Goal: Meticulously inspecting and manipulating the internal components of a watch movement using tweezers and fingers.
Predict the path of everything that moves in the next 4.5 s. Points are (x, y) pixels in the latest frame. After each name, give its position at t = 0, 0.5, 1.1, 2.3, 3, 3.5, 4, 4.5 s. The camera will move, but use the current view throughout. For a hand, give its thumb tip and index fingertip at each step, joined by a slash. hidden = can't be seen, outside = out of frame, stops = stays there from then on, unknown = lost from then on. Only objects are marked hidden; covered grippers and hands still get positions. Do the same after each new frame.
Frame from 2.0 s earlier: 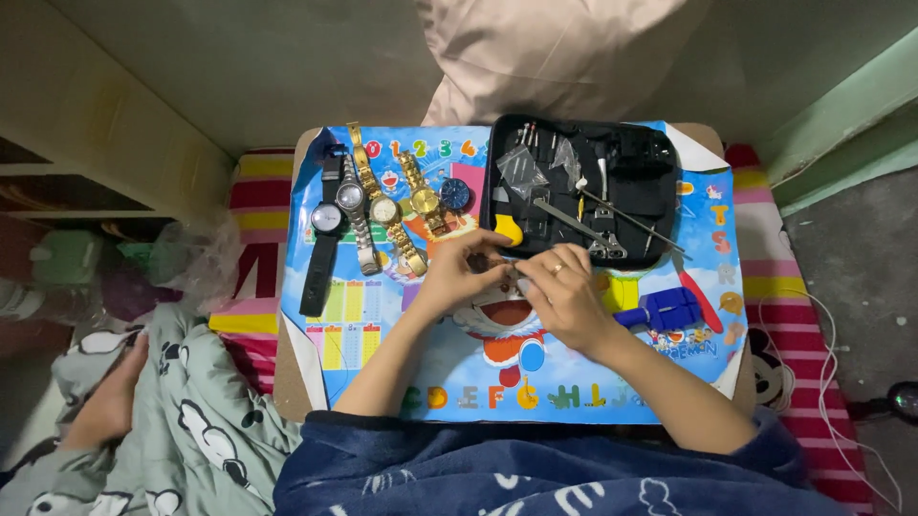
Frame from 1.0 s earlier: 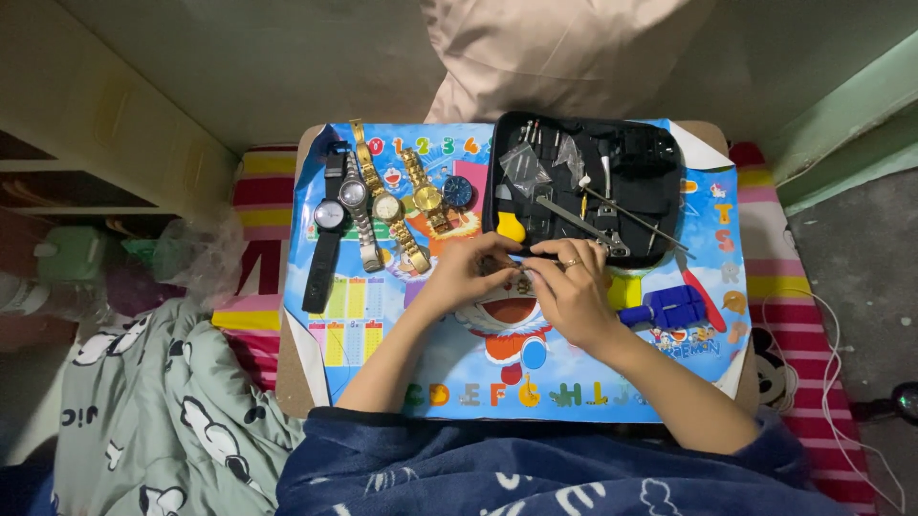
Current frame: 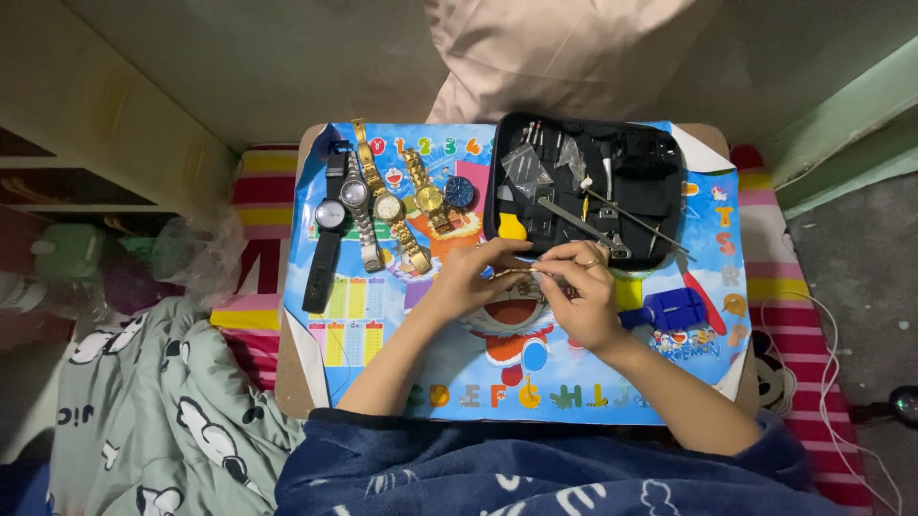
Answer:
small gold bracelet watch: (512, 272) (513, 271) (515, 270) (506, 254) stops
left hand: (521, 278)/(534, 245) (524, 276)/(530, 237) (523, 274)/(530, 234) (511, 256)/(518, 245) stops
right hand: (540, 270)/(535, 270) (538, 272)/(534, 269) (538, 272)/(532, 267) (548, 268)/(546, 268) (568, 315)/(568, 314) (597, 286)/(600, 287) (604, 279)/(593, 278) (571, 286)/(563, 286)

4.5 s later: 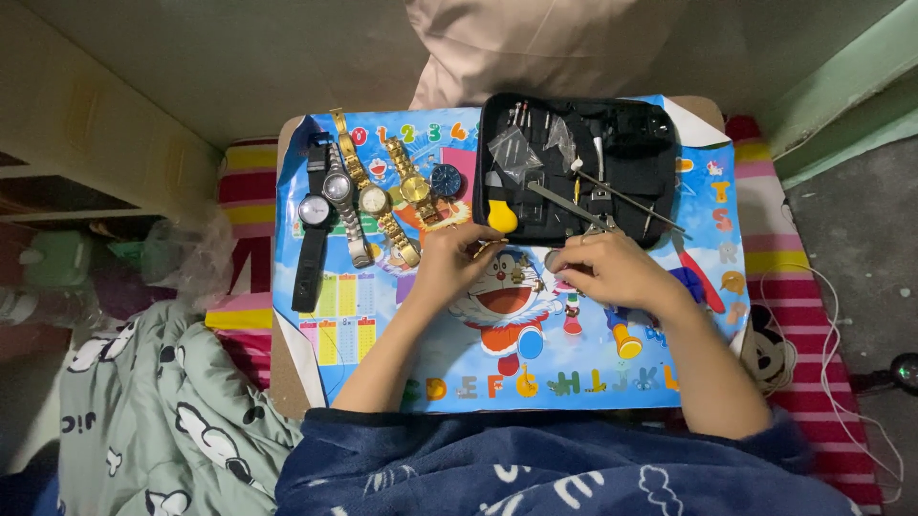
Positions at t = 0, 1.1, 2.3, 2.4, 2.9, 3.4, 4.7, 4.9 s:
small gold bracelet watch: (489, 245) (490, 245) (491, 246) (492, 246) (491, 244) (491, 246) (502, 264) (502, 264)
left hand: (497, 245)/(504, 235) (497, 246)/(503, 237) (496, 246)/(503, 238) (496, 246)/(503, 237) (497, 246)/(503, 236) (497, 247)/(504, 237) (508, 268)/(520, 238) (510, 268)/(521, 239)
right hand: (560, 273)/(553, 272) (550, 274)/(541, 277) (544, 276)/(539, 273) (542, 275)/(538, 273) (535, 265)/(536, 266) (520, 274)/(526, 281) (520, 257)/(518, 256) (519, 257)/(517, 257)

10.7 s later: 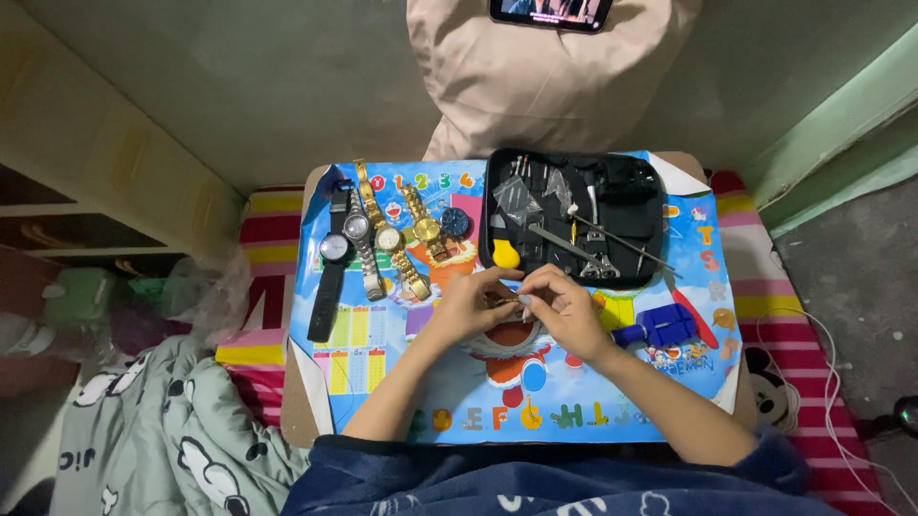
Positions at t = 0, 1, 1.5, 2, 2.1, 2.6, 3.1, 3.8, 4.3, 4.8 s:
left hand: (515, 308)/(525, 276) (515, 309)/(529, 275) (516, 309)/(529, 274) (514, 303)/(523, 266) (515, 305)/(523, 266) (518, 310)/(528, 273) (516, 309)/(527, 275) (513, 306)/(523, 273) (500, 298)/(507, 273) (498, 296)/(505, 270)
right hand: (524, 297)/(518, 294) (518, 299)/(514, 294) (525, 298)/(515, 300) (524, 302)/(512, 297) (523, 305)/(512, 295) (521, 305)/(517, 300) (521, 303)/(519, 302) (516, 303)/(518, 298) (590, 247)/(592, 233) (614, 250)/(609, 233)

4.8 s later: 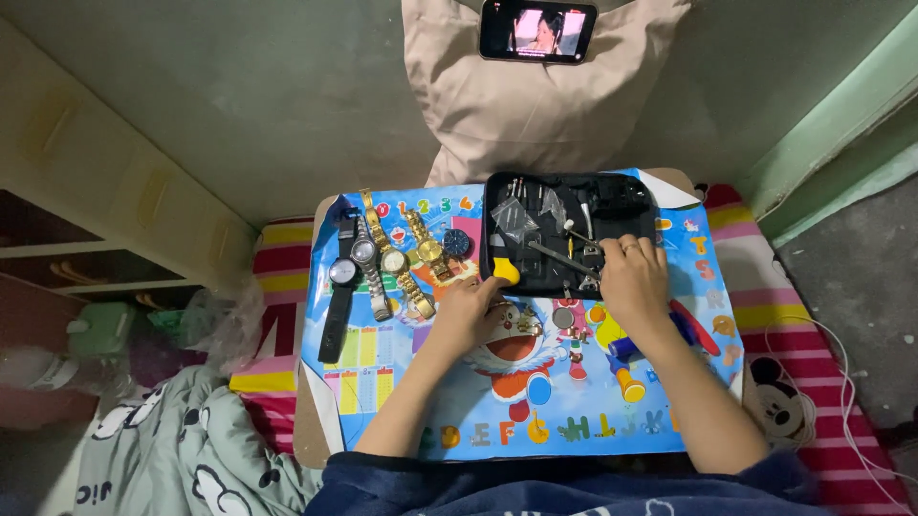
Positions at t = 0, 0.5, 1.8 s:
long thin metal tool with white tip: (618, 251) (592, 257) (546, 292)
right hand: (609, 263)/(604, 247) (591, 256)/(579, 254) (556, 293)/(540, 285)

